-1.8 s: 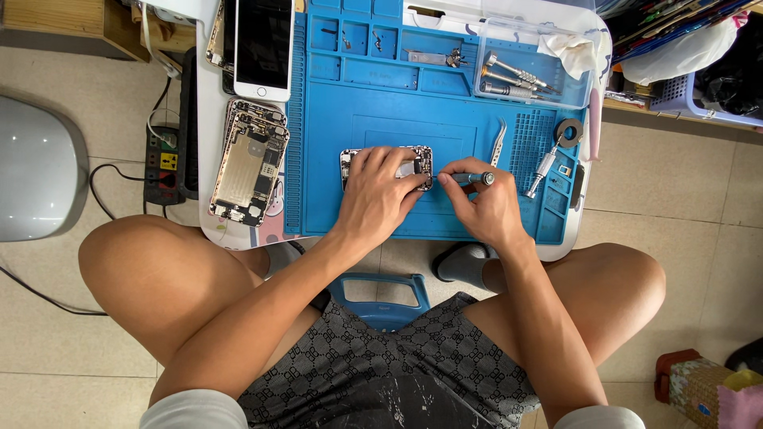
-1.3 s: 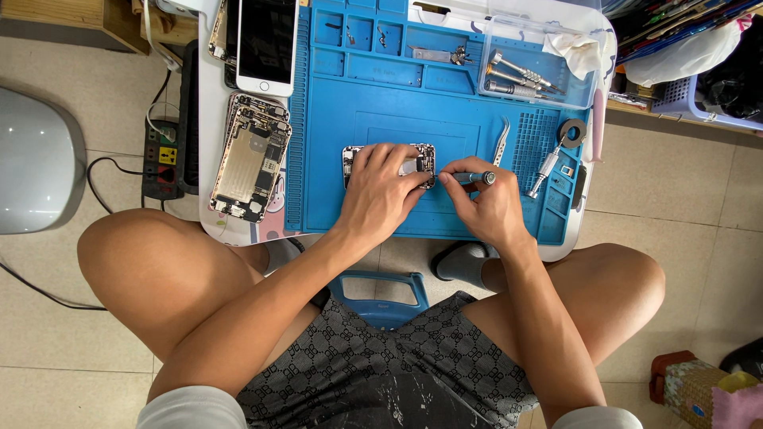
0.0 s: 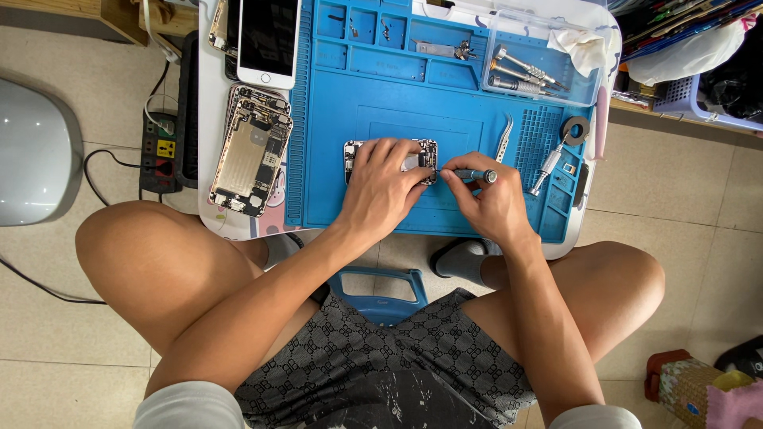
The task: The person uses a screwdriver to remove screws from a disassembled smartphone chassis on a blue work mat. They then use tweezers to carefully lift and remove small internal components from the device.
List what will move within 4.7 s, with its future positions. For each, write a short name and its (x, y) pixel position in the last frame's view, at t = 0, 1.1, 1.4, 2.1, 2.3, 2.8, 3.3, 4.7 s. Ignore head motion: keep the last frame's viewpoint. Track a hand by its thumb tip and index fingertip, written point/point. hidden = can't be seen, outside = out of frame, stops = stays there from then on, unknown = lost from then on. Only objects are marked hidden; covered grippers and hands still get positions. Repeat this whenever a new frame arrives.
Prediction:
blue precision screwdriver: (470, 175) (482, 165) (491, 161) (495, 161) (495, 162) (498, 158) (481, 162) (475, 163)
left hand: (421, 184)/(425, 175) (422, 185)/(425, 173) (435, 177)/(436, 170) (440, 176)/(440, 178) (438, 175)/(439, 177) (437, 186)/(434, 173) (425, 187)/(427, 177) (426, 184)/(426, 176)
right hand: (446, 170)/(445, 170) (458, 162)/(457, 168) (469, 157)/(458, 165) (474, 156)/(463, 166) (473, 158)/(464, 167) (473, 151)/(465, 160) (453, 157)/(451, 167) (448, 157)/(449, 168)

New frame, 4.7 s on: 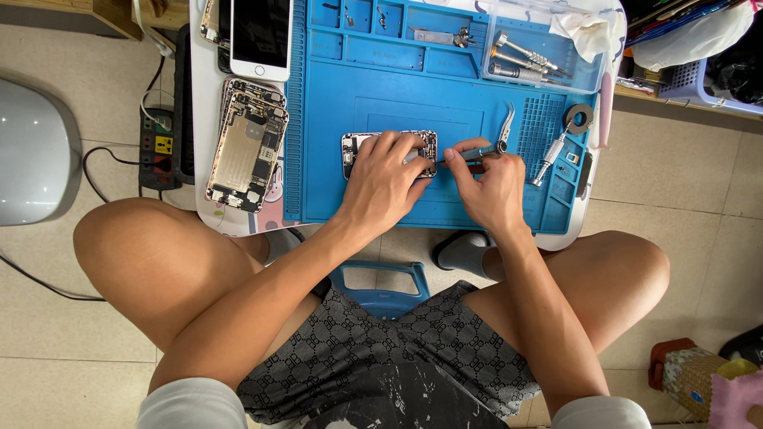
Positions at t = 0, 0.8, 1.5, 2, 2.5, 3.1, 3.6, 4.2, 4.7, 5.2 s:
blue precision screwdriver: (475, 154) (489, 150) (568, 139) (608, 163) (580, 164) (569, 163) (560, 162) stops
curved metal tweezers: (507, 125) (507, 125) (507, 125) (507, 125) (507, 125) (520, 128) (492, 149) (479, 164) stops
left hand: (425, 177)/(425, 168) (426, 178)/(425, 167) (417, 128)/(417, 130) (415, 107)/(419, 105) (414, 109)/(420, 105) (415, 122)/(417, 109) (415, 177)/(426, 158) (414, 176)/(425, 167) stops
right hand: (447, 149)/(449, 160) (461, 144)/(457, 153) (541, 125)/(531, 124) (600, 153)/(599, 140) (571, 163)/(570, 154) (501, 136)/(517, 132) (479, 154)/(484, 134) (462, 160)/(457, 162) stops

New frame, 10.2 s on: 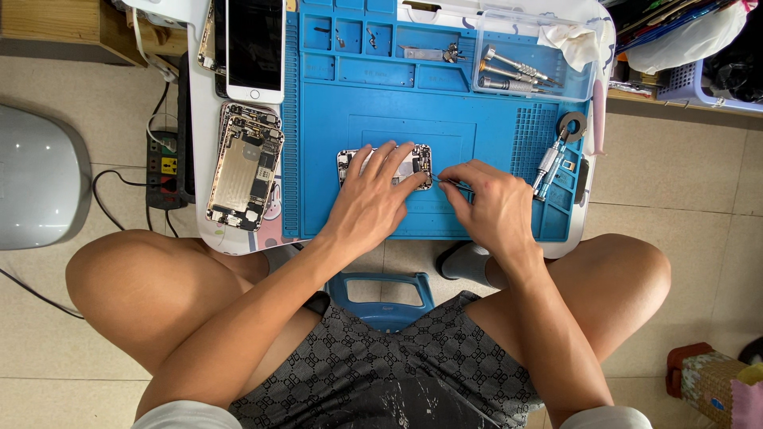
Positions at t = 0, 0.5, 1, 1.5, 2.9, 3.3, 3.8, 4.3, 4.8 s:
left hand: (398, 197)/(421, 180) (398, 202)/(422, 180) (398, 198)/(423, 176) (398, 202)/(424, 183) (397, 208)/(426, 184) (399, 204)/(420, 186) (418, 192)/(419, 182) stops

